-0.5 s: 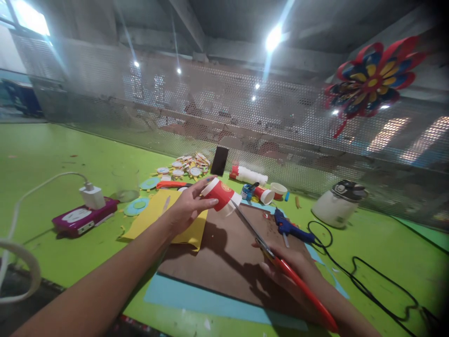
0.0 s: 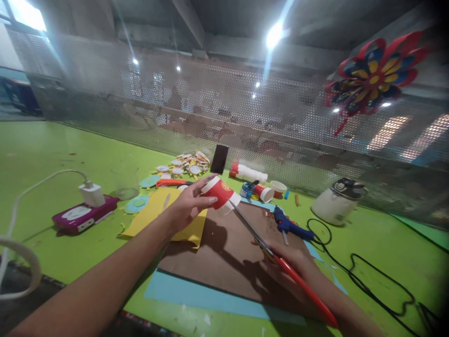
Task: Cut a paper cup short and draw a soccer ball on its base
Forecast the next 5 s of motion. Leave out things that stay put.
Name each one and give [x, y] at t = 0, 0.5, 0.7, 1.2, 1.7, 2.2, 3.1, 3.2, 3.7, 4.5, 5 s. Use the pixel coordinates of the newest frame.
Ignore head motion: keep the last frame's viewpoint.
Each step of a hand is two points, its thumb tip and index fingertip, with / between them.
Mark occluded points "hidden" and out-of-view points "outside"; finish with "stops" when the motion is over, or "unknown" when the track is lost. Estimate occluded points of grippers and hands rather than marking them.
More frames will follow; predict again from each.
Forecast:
red and white paper cup (base part): [219, 194] [220, 195] [220, 194] [219, 197] [219, 198] [223, 203] [225, 206] [225, 205] [228, 204] [219, 183] [220, 192]
scissors with red and yellow handles: [272, 254] [271, 256] [270, 258] [268, 258] [266, 259] [265, 261] [265, 260] [266, 260] [269, 257] [267, 252] [266, 249]
left hand: [218, 199]/[218, 177] [218, 199]/[219, 181] [217, 200]/[219, 182] [215, 201]/[218, 184] [215, 204]/[219, 186] [218, 208]/[219, 188] [219, 210]/[221, 192] [220, 210]/[221, 191] [216, 194]/[224, 188] [214, 187]/[210, 173] [224, 200]/[215, 185]

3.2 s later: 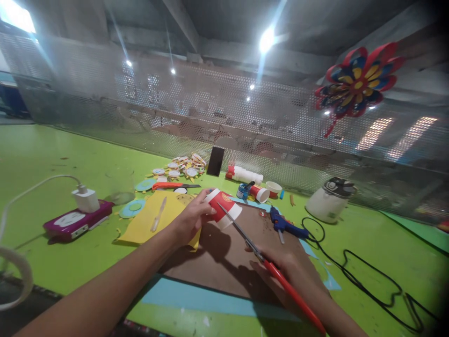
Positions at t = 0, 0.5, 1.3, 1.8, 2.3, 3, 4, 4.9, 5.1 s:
red and white paper cup (base part): [222, 207] [225, 206] [215, 186] [217, 194] [218, 197] [224, 200] [228, 199] [229, 200] [231, 201]
scissors with red and yellow handles: [263, 259] [266, 257] [264, 252] [263, 249] [261, 251] [260, 247] [259, 251] stops
left hand: [217, 212]/[218, 194] [213, 196]/[221, 190] [211, 190]/[206, 176] [221, 202]/[212, 188] [219, 204]/[213, 192] [221, 210]/[216, 193] [224, 207]/[221, 190] [227, 205]/[225, 199] [229, 209]/[228, 203]
right hand: [256, 260]/[254, 271] [260, 263]/[251, 259] unknown

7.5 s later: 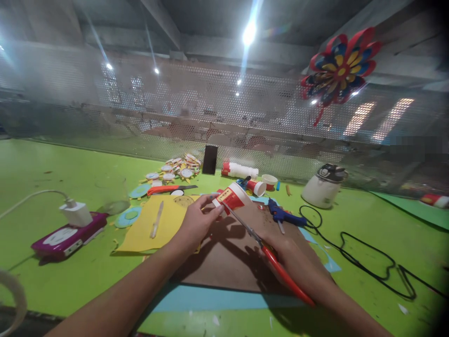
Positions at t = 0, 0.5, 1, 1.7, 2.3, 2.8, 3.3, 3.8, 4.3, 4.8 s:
left hand: [227, 206]/[222, 197] [223, 202]/[221, 199] [227, 205]/[223, 201] [226, 203]/[220, 198] [220, 198]/[218, 197] [222, 200]/[218, 201] stops
right hand: [258, 245]/[241, 230] [259, 248]/[250, 251] [260, 246]/[243, 237] [259, 247]/[244, 238] [259, 246]/[244, 243] unknown

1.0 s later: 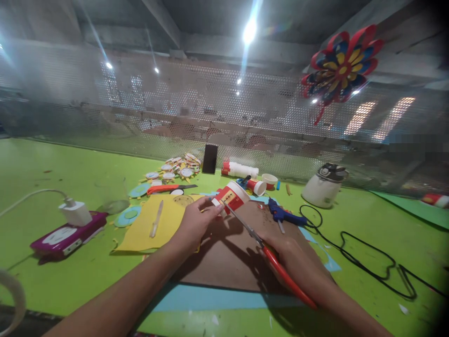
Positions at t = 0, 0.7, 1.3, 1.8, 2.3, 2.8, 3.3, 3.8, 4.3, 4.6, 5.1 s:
left hand: [227, 205]/[222, 200] [225, 203]/[220, 197] [219, 197]/[218, 196] [221, 199]/[218, 200] [220, 200]/[214, 197] [222, 201]/[216, 198] stops

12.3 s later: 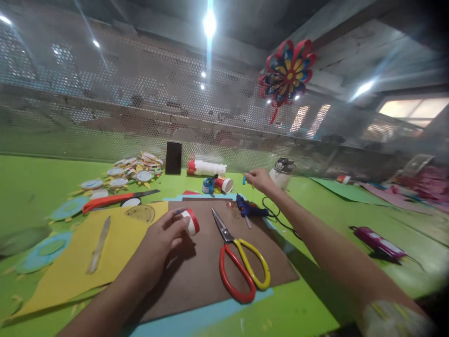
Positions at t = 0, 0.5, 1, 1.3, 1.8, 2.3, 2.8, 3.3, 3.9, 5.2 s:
red and white paper cup (base part): [189, 221] [185, 223] [196, 231] [196, 231] [202, 237] [198, 228] [208, 232] [200, 232] [184, 220] [179, 210]
left hand: [193, 217]/[190, 212] [194, 222]/[191, 214] [200, 231]/[207, 224] [188, 216]/[209, 231] [204, 231]/[210, 233] [207, 246]/[207, 211] [211, 252]/[214, 212] [207, 236]/[206, 219] [189, 215]/[188, 205] [177, 207]/[176, 205]
right hand: [242, 177]/[244, 175] [225, 230]/[216, 226] [210, 231]/[201, 231] [220, 238]/[210, 240] [216, 236]/[211, 245] [215, 242]/[208, 240] [209, 246]/[204, 249] [208, 248]/[202, 246] [225, 239]/[227, 238] unknown

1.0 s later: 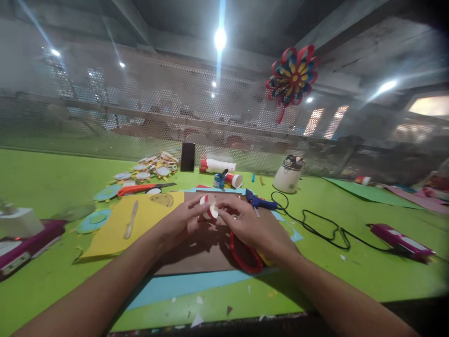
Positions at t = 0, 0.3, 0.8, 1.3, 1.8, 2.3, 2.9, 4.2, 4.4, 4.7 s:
red and white paper cup (base part): [209, 207] [209, 206] [214, 211] [211, 206] [219, 209] [212, 210] [198, 202] [195, 190] [191, 184] [192, 188]
scissors with red and yellow handles: [243, 251] [243, 251] [243, 251] [243, 251] [243, 251] [243, 251] [243, 251] hidden hidden [242, 224]
left hand: [212, 205]/[218, 203] [203, 193]/[220, 206] [216, 205]/[220, 210] [218, 220]/[218, 193] [221, 224]/[224, 192] [218, 212]/[217, 201] [202, 197]/[201, 191] [194, 187]/[192, 186] [190, 184]/[188, 176] [186, 183]/[189, 177]
right hand: [221, 210]/[213, 209] [229, 212]/[220, 213] [226, 213]/[222, 221] [225, 217]/[219, 216] [220, 221]/[215, 223] [218, 225]/[214, 224] [234, 222]/[235, 223] unknown

